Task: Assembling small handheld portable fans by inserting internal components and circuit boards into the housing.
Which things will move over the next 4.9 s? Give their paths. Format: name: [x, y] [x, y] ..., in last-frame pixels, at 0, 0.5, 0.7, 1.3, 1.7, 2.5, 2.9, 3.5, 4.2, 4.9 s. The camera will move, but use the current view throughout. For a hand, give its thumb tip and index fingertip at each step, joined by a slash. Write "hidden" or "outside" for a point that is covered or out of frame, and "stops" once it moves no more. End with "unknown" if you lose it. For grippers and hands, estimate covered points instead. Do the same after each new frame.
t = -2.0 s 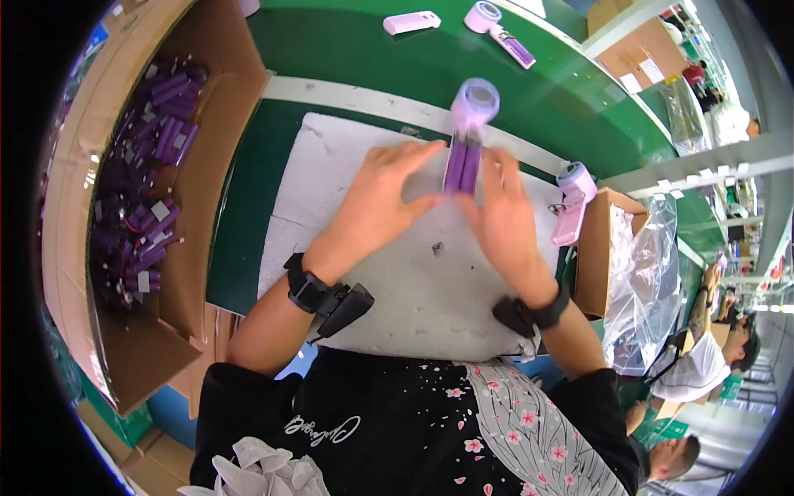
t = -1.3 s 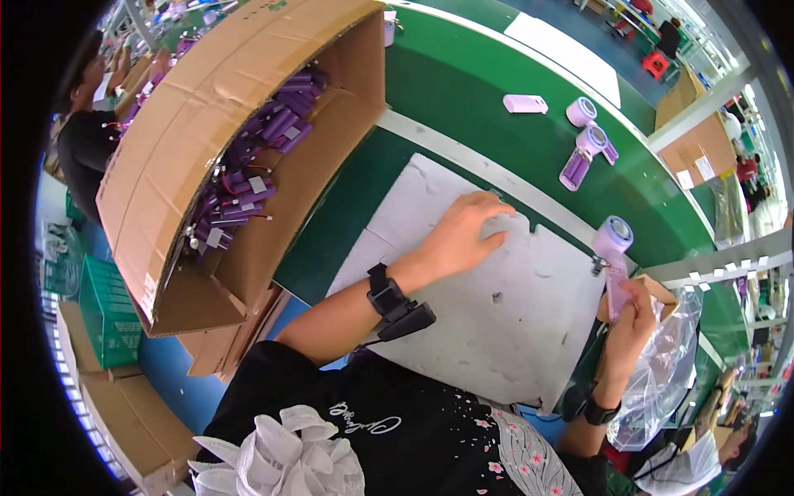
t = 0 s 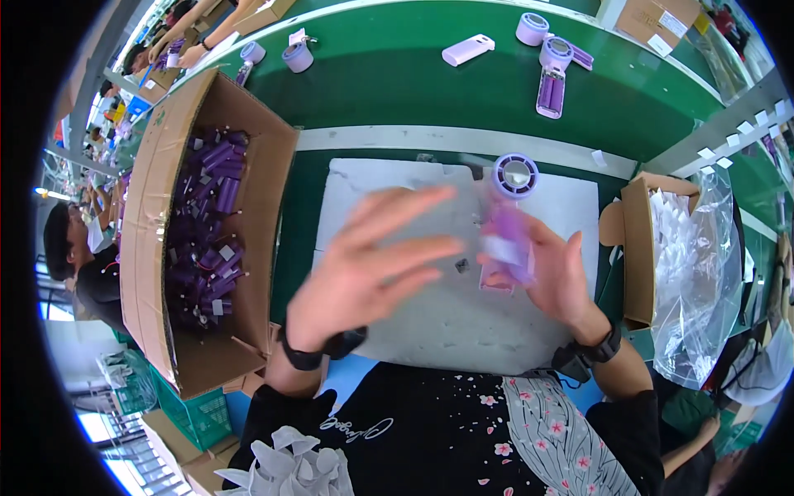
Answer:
purple battery pack: [509, 248] [537, 256] [533, 265] [540, 263] [542, 264] [537, 270] [547, 264] [553, 258] [547, 255] [545, 260]
small green circuit board: [478, 245] [481, 240] [485, 252] [493, 251] [497, 249] [495, 256] [486, 254] [485, 247] [491, 240] [492, 243]
left hand: [422, 265]/[441, 233] [479, 257]/[483, 236] [483, 264]/[487, 243] [484, 261]/[491, 242] [484, 258]/[498, 238] [486, 266]/[501, 253] [490, 270]/[495, 254] [494, 253]/[496, 246] [484, 262]/[498, 250] [479, 263]/[488, 233]
right hand: [530, 241]/[514, 225] [513, 254]/[509, 228] [508, 264]/[504, 236] [516, 261]/[513, 240] [518, 264]/[514, 245] [513, 274]/[509, 251] [516, 269]/[525, 253] [514, 270]/[518, 253] [509, 269]/[508, 250] [511, 267]/[508, 252]

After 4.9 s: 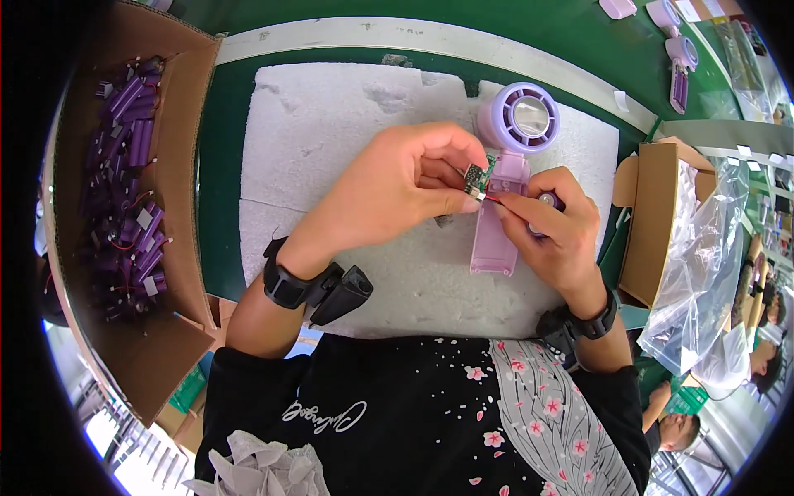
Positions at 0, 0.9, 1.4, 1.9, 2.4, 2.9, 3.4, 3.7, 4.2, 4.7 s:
small green circuit board: [479, 180] [502, 190] [508, 185] [511, 186] [512, 182] [505, 194] [511, 194] [507, 198] [506, 190] [505, 188]
left hand: [465, 209]/[480, 172] [471, 203]/[509, 177] [471, 195]/[495, 176] [473, 197]/[495, 175] [482, 201]/[506, 163] [486, 210]/[508, 170] [490, 207]/[505, 169] stops
right hand: [501, 211]/[501, 195] [498, 208]/[513, 178] [497, 201]/[516, 164] [498, 197]/[509, 166] [516, 192]/[529, 173] [512, 204]/[519, 186] [516, 206]/[524, 186] [514, 212]/[519, 191] [511, 203]/[523, 182] [513, 199]/[525, 179]

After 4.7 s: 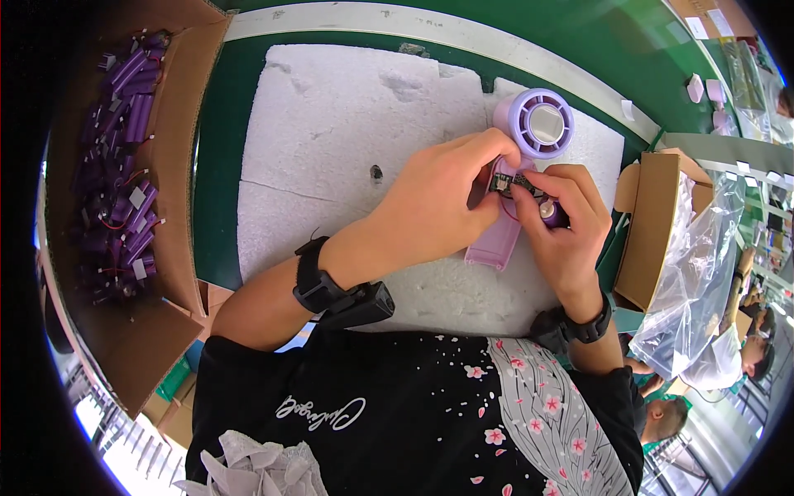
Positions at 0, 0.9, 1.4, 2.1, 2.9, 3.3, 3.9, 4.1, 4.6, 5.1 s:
purple handheld fan: [519, 169] [512, 166] [508, 168] [502, 165] [512, 171] [510, 165] [520, 175] [513, 169] [515, 166] [510, 162]
purple battery pack: [552, 212] [557, 236] [537, 222] [541, 220] [545, 224] [545, 224] [545, 224] [545, 224] [545, 224] [530, 253]
purple handheld fan: hidden outside outside outside outside outside [640, 38] [632, 137] [629, 191] [629, 191]
left hand: [493, 198]/[511, 165] [490, 184]/[520, 176] [481, 193]/[519, 176] [471, 189]/[507, 174] [490, 194]/[521, 178] [490, 192]/[521, 177] [498, 203]/[533, 191] [494, 194]/[530, 183] [486, 186]/[519, 169] [482, 182]/[520, 164]
right hand: [517, 196]/[531, 177] [538, 240]/[541, 211] [550, 232]/[556, 222] [538, 236]/[545, 227] [690, 258]/[703, 237] [700, 80]/[699, 46] [636, 44]/[656, 53] [629, 159]/[657, 140] [563, 240]/[585, 192] [528, 256]/[539, 204]

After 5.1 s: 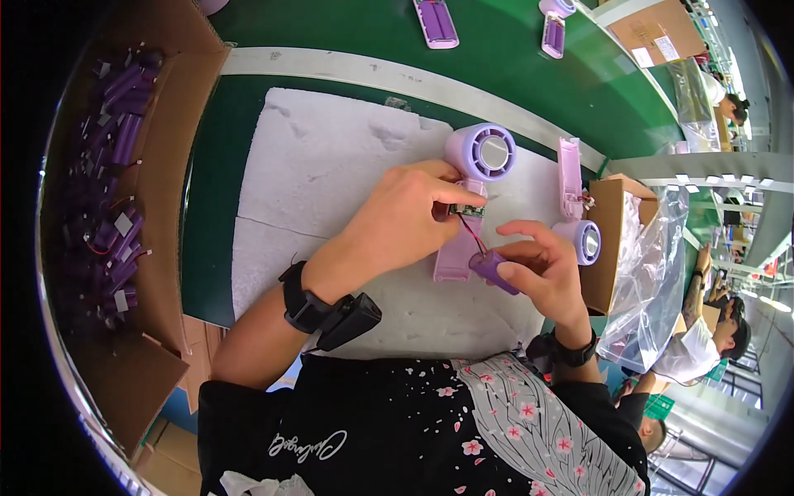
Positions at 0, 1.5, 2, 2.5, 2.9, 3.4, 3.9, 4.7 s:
purple handheld fan: [471, 195] [474, 205] [475, 202] [477, 199] [467, 190] [471, 193] [528, 39] [528, 39]
purple battery pack: [495, 272] [463, 268] [463, 259] [466, 254] [457, 244] [459, 245] [535, 64] [535, 64]
purple handheld fan: [574, 207] [574, 207] [574, 207] [574, 207] [574, 207] [574, 207] [574, 207] [544, 204]
small green circuit board: [466, 210] [476, 220] hidden hidden hidden [468, 208] [529, 39] [529, 39]
left hand: [446, 214]/[479, 196] [458, 224]/[481, 203] [453, 217]/[477, 199] [460, 229]/[485, 203] [452, 246]/[487, 199] [454, 248]/[484, 204] [435, 173]/[442, 116] [444, 143]/[439, 114]
right hand: [493, 276]/[497, 230] [470, 301]/[471, 236] [470, 291]/[476, 257] [469, 285]/[485, 265] [457, 276]/[473, 213] [461, 284]/[467, 230] [532, 189]/[561, 150] [548, 233]/[555, 191]

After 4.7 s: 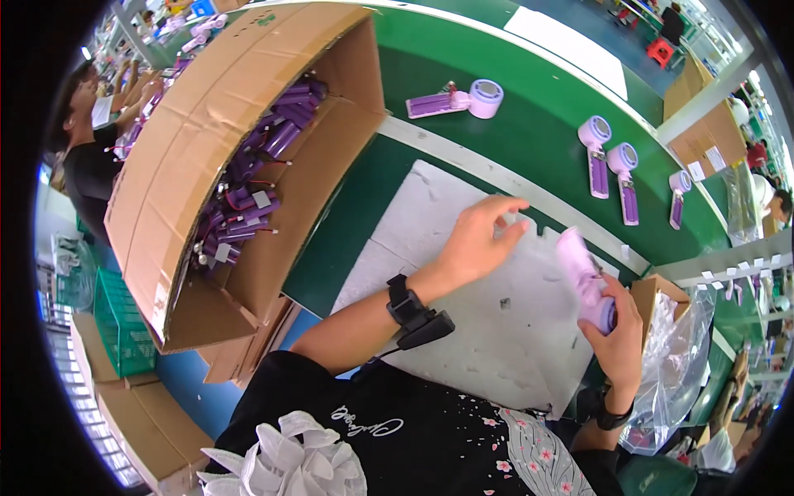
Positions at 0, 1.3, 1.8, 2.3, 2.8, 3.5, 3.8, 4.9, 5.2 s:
purple handheld fan: [588, 283] [554, 282] stops
purple battery pack: hidden [481, 204] [545, 300] [562, 312] [568, 306] [560, 317] [567, 317] [550, 316] [561, 316]
small green circuit board: [625, 289] [625, 289] hidden hidden hidden hidden [510, 288] [510, 295] [514, 293]
left hand: [523, 229]/[523, 207] [447, 206]/[478, 191] [528, 321]/[552, 302] [526, 292]/[541, 272] [523, 294]/[527, 284] [522, 307]/[530, 295] [505, 290]/[521, 277] [498, 298]/[517, 294] [495, 307]/[517, 301]
right hand: [589, 320]/[601, 283] [553, 294]/[572, 260] [538, 295]/[536, 273] [541, 303]/[548, 290] [539, 305]/[546, 294] [531, 314]/[536, 301] [534, 309]/[540, 292] [524, 320]/[529, 308] [530, 320]/[536, 308]

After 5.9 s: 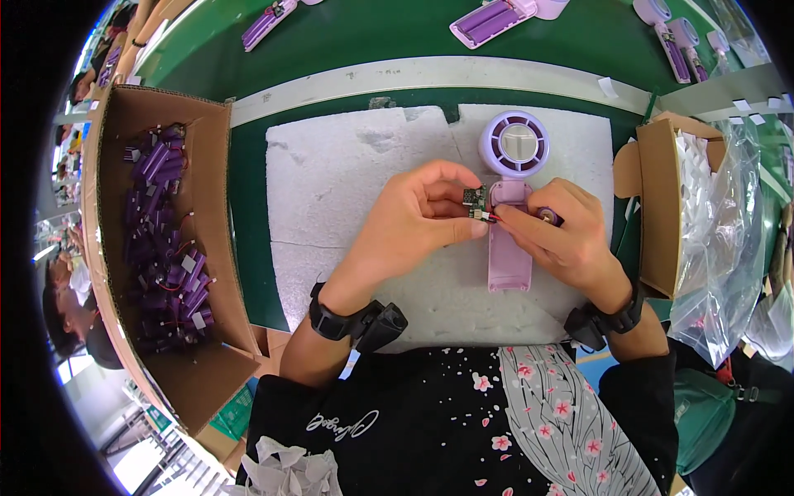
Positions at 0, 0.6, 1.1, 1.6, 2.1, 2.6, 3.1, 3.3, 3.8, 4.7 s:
purple battery pack: [547, 218] [547, 218] [551, 215] [550, 219] [543, 230] [545, 231] [544, 231] [547, 229] [549, 225] [553, 237]
small green circuit board: [476, 202] [480, 197] [481, 198] [486, 200] [498, 209] [511, 207] [515, 207] [516, 206] [515, 203] [511, 215]
left hand: [480, 230]/[481, 190] [479, 224]/[479, 185] [480, 225]/[481, 186] [482, 228]/[487, 188] [475, 227]/[505, 189] [480, 222]/[499, 194] [481, 221]/[501, 197] [482, 221]/[503, 199] [491, 220]/[507, 191] [491, 231]/[515, 192]
right hand: [513, 228]/[506, 215] [513, 228]/[503, 212] [515, 225]/[505, 209] [515, 231]/[504, 214] [513, 228]/[513, 210] [509, 225]/[516, 191] [509, 224]/[515, 190] [511, 223]/[515, 189] [512, 214]/[520, 187] [521, 226]/[530, 212]

